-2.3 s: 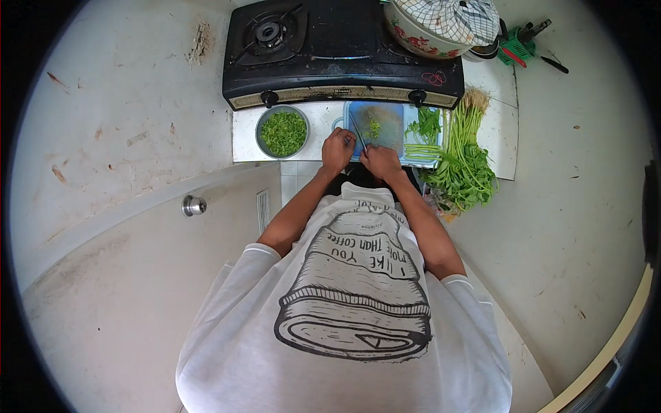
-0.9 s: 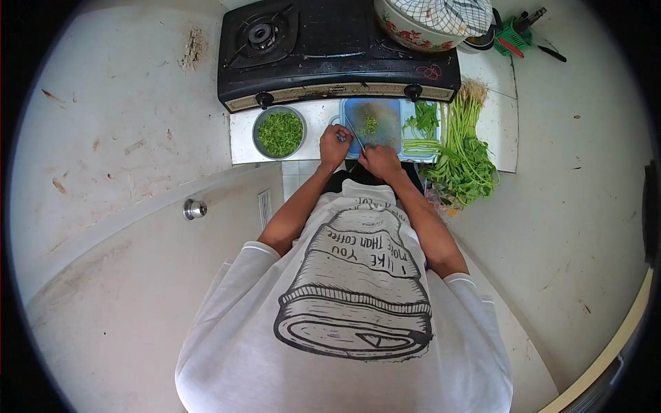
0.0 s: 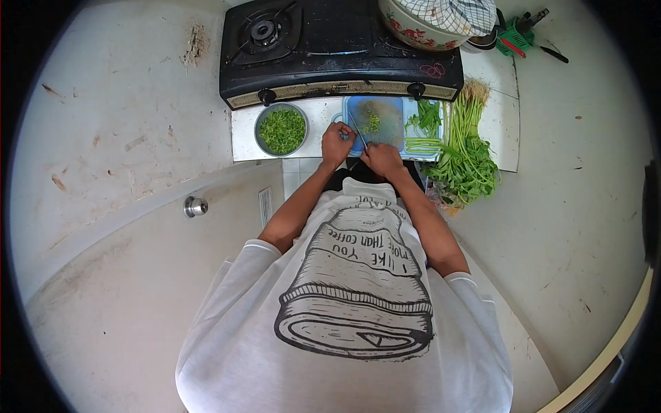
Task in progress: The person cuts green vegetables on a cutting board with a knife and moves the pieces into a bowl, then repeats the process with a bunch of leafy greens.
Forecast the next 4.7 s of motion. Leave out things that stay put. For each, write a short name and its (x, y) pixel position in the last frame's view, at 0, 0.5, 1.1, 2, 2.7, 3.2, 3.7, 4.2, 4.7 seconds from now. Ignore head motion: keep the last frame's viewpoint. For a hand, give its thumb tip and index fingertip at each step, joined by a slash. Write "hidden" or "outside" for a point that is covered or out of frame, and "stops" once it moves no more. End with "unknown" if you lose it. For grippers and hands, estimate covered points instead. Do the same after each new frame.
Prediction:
kitchen knife: (360, 134) (363, 130) (368, 130) (390, 142) (387, 133) (378, 129) (378, 112) (382, 119) (387, 123)
small pile of chopped celery: (374, 122) (374, 122) (374, 122) (374, 122) (374, 122) (372, 121) (371, 106) stops
left hand: (354, 133)/(349, 132) (354, 133)/(349, 132) (348, 135)/(347, 128) (366, 141)/(384, 119) (359, 140)/(359, 114) (346, 139)/(343, 119) (348, 136)/(347, 117) (354, 135)/(357, 112) (366, 127)/(372, 106)
right hand: (363, 153)/(372, 154) (366, 148)/(374, 151) (375, 147)/(384, 145) (397, 159)/(409, 154) (399, 148)/(405, 149) (394, 139)/(398, 134) (392, 121)/(398, 116) (393, 130)/(398, 121) (399, 137)/(403, 127)

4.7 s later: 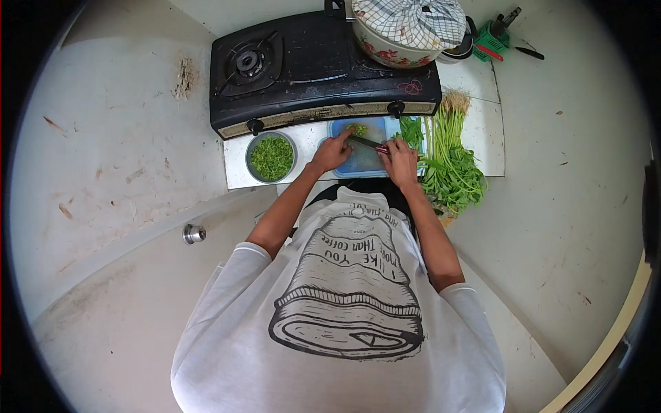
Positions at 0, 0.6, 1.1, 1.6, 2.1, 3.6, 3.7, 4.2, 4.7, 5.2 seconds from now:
kitchen knife: (370, 144) (404, 171) (425, 190) (432, 194) (433, 194) (380, 158) (379, 156) (379, 157) (379, 157) (371, 154)
small bunch of trimmed celery stalks: (411, 158) (411, 158) (430, 160) (430, 162) (429, 161) (347, 149) (346, 147) (341, 150) (342, 150) (349, 149)
left hand: (350, 150)/(354, 128) (375, 156)/(384, 141) (409, 163)/(415, 157) (412, 174)/(416, 163) (414, 174)/(413, 166) (343, 153)/(343, 143) (338, 149)/(340, 140) (328, 156)/(332, 145) (332, 158)/(332, 146) (346, 153)/(347, 144)
right hand: (382, 156)/(386, 146) (408, 188)/(413, 187) (423, 206)/(426, 208) (429, 211)/(432, 213) (430, 211)/(432, 213) (391, 171)/(397, 168) (392, 171)/(398, 168) (390, 171)/(396, 169) (390, 171)/(396, 170) (384, 169)/(390, 167)

